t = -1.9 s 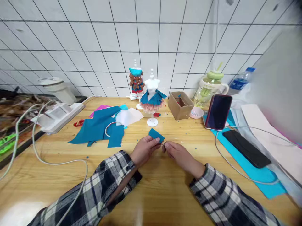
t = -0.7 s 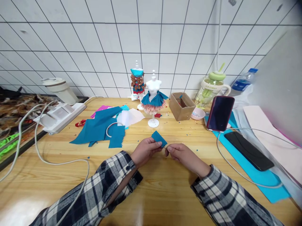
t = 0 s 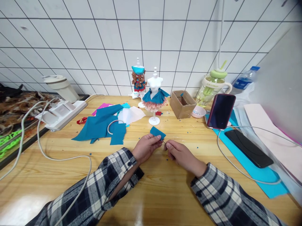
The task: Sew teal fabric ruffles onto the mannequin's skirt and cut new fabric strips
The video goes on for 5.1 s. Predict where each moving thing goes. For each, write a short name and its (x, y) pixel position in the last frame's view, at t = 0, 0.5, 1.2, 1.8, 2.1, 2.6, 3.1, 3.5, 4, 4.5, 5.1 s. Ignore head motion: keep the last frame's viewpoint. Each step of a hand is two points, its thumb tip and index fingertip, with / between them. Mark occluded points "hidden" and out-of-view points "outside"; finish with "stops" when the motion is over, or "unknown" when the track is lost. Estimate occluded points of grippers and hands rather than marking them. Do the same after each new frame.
black thread snips: (165, 143) (165, 143) (165, 143) (165, 142) (166, 142) (167, 144) (167, 145) (167, 145) (173, 141) (165, 143) (165, 143)
right hand: (167, 144)/(166, 151) (165, 145)/(167, 152) (165, 144)/(167, 152) (165, 144)/(168, 152) (168, 142)/(169, 150) (168, 143)/(170, 151) (167, 145)/(171, 153) (167, 145)/(172, 152) (168, 143)/(168, 147) (163, 147)/(165, 151) (164, 146)/(165, 150)

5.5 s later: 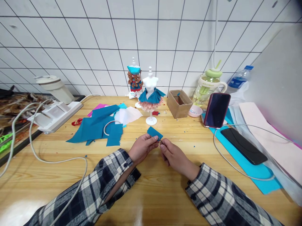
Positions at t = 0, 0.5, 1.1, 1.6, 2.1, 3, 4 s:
right hand: (160, 145)/(162, 150) (165, 142)/(165, 150) (165, 142)/(166, 151) (165, 142)/(167, 151) (164, 143)/(169, 151) (162, 143)/(165, 151) (162, 143)/(164, 151)

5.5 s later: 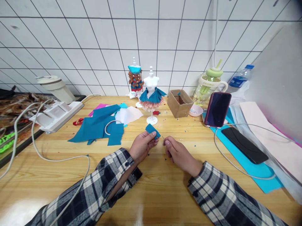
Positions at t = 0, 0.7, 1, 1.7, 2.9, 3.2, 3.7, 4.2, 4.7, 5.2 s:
black thread snips: (165, 141) (164, 141) (164, 142) (164, 142) (172, 139) (171, 140) (162, 143) stops
right hand: (166, 142)/(165, 147) (165, 143)/(165, 149) (165, 143)/(166, 149) (165, 143)/(166, 150) (162, 143)/(162, 140) (164, 143)/(164, 144) (161, 147)/(161, 147) stops

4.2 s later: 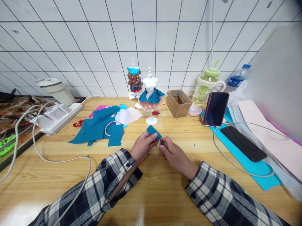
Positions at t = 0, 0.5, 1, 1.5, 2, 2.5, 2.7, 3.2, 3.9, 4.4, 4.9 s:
right hand: (161, 147)/(161, 146) (162, 145)/(162, 147) (162, 146)/(162, 147) (165, 140)/(166, 148) (165, 141)/(166, 148) (163, 141)/(167, 149) (164, 141)/(167, 150) (163, 142)/(167, 149) (164, 142)/(165, 147) (163, 141)/(162, 146) (163, 141)/(162, 146)

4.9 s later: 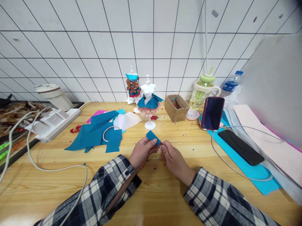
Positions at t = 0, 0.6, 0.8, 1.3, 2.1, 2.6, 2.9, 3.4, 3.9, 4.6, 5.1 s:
teal fabric strip with zigzag edge: (153, 137) (152, 137) (154, 140) (143, 131) stops
black thread snips: (162, 144) (164, 141) (184, 133) (193, 138) stops
tiny teal fabric clippings: hidden (157, 164) (157, 164) (157, 164) (156, 166) (155, 167) (161, 167) (160, 169) (162, 171) (160, 174) (159, 174)
left hand: (158, 140)/(158, 141) (157, 139)/(157, 140) (158, 144)/(156, 141) (149, 135)/(147, 134) stops
right hand: (162, 146)/(161, 151) (165, 142)/(164, 148) (180, 134)/(180, 130) (175, 136)/(172, 129) (151, 176)/(143, 164) (161, 162)/(153, 157) (170, 169)/(160, 165) (168, 176)/(159, 168) (164, 171)/(164, 171) (162, 170)/(160, 173) (160, 177)/(155, 169)

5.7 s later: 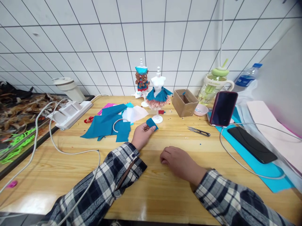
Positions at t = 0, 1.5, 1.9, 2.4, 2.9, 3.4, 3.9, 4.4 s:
teal fabric strip with zigzag edge: (152, 124) (150, 123) (159, 135) (164, 136) (161, 139) (164, 134) (163, 133) (167, 132)
left hand: (157, 127)/(156, 127) (157, 127)/(155, 126) (163, 140)/(158, 141) (158, 135)/(159, 140) (167, 145)/(163, 140) (156, 132)/(159, 132) (156, 130)/(158, 133) (149, 128)/(149, 122)
right hand: (163, 160)/(163, 162) (185, 112)/(187, 103) (160, 137)/(160, 132) (166, 136)/(166, 136) (164, 137)/(163, 137) (174, 131)/(174, 135) (175, 130)/(174, 134) unknown

